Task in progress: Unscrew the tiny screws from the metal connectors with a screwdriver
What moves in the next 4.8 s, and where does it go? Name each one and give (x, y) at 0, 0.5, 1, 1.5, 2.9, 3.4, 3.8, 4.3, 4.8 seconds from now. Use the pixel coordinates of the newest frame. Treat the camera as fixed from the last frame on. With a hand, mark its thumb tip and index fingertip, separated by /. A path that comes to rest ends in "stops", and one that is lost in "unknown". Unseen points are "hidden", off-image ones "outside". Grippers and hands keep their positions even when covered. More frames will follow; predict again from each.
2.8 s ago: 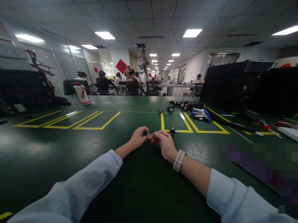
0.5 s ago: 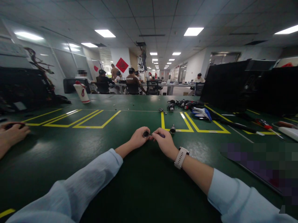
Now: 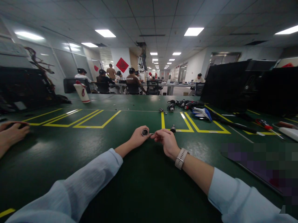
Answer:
purple-handled screwdriver: (157, 135) (157, 136) (157, 134) (159, 137) (156, 133) (158, 133) (164, 135) (197, 124) (194, 128)
cylindrical metal connector: (145, 133) (146, 133) (145, 133) (147, 134) (144, 131) (146, 132) (156, 131) (196, 123) (196, 124)
left hand: (150, 134)/(148, 134) (150, 136)/(149, 135) (151, 135)/(149, 134) (150, 137)/(150, 136) (151, 133)/(148, 132) (149, 134)/(149, 129) (155, 138)/(152, 122) (165, 136)/(165, 128) (179, 132)/(174, 127)
right hand: (156, 132)/(156, 134) (155, 133)/(156, 135) (156, 132)/(156, 134) (152, 136)/(152, 139) (158, 131)/(158, 133) (152, 135)/(151, 132) (159, 135)/(159, 132) (195, 125)/(196, 121) (194, 129)/(195, 126)

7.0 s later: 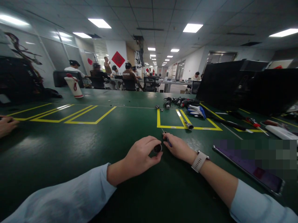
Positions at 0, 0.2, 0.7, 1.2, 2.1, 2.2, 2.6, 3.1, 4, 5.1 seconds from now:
purple-handled screwdriver: (167, 140) (172, 132) (168, 134) (172, 135) (166, 166) (167, 165) (180, 152) (178, 152) (181, 148) (180, 146)
cylindrical metal connector: (158, 148) (153, 147) (156, 158) (153, 155) (154, 161) (155, 162) (152, 162) (148, 147) (153, 165) (151, 147)
left hand: (159, 153)/(162, 146) (154, 152)/(158, 147) (162, 165)/(164, 159) (156, 163)/(160, 157) (152, 172)/(158, 165) (151, 172)/(158, 165) (151, 171)/(155, 166) (151, 156)/(154, 146) (151, 180)/(162, 169) (153, 150)/(155, 142)
right hand: (165, 143)/(163, 139) (169, 135)/(167, 132) (164, 137)/(163, 133) (169, 135)/(167, 133) (163, 170)/(157, 165) (163, 168)/(158, 164) (170, 148)/(168, 155) (172, 143)/(172, 156) (175, 140)/(175, 151) (180, 136)/(178, 146)

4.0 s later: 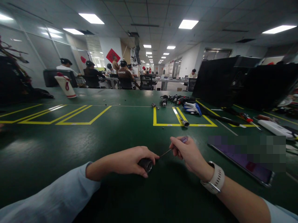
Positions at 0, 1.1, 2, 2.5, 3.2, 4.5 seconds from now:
purple-handled screwdriver: (176, 146) (174, 144) (170, 165) (177, 156) (169, 154) (169, 161)
cylindrical metal connector: (146, 165) (145, 146) (147, 149) (145, 147) (145, 144) (147, 150)
left hand: (146, 179)/(157, 167) (147, 149)/(150, 141) (151, 151)/(152, 143) (149, 147)/(149, 141) (147, 144)/(148, 138) (149, 149)/(151, 145)
right hand: (169, 138)/(170, 149) (174, 134)/(173, 144) (160, 160)/(158, 170) (163, 150)/(163, 165) (159, 147)/(162, 161) (160, 157)/(159, 165)

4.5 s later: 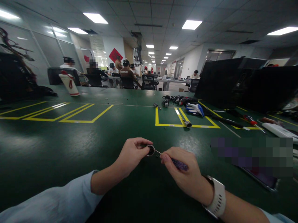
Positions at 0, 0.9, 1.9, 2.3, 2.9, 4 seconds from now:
purple-handled screwdriver: (173, 162) (175, 149) (171, 163) (169, 168) (176, 144) (146, 165)
cylindrical metal connector: (149, 150) (149, 145) (150, 146) (149, 149) (139, 134) (137, 125)
left hand: (152, 149)/(154, 144) (149, 145)/(152, 140) (152, 148)/(154, 140) (150, 149)/(154, 143) (141, 134)/(141, 129) (144, 129)/(140, 123)
right hand: (163, 157)/(162, 165) (166, 143)/(168, 155) (161, 159)/(158, 165) (160, 164)/(155, 169) (170, 143)/(165, 142) (144, 171)/(138, 167)

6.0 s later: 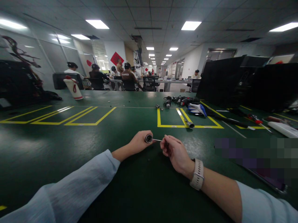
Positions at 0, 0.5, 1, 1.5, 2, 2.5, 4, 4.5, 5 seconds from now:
right hand: (164, 136)/(163, 143) (163, 136)/(162, 144) (161, 137)/(161, 145) (162, 137)/(160, 145) (161, 140)/(158, 147) (163, 137)/(160, 143) stops

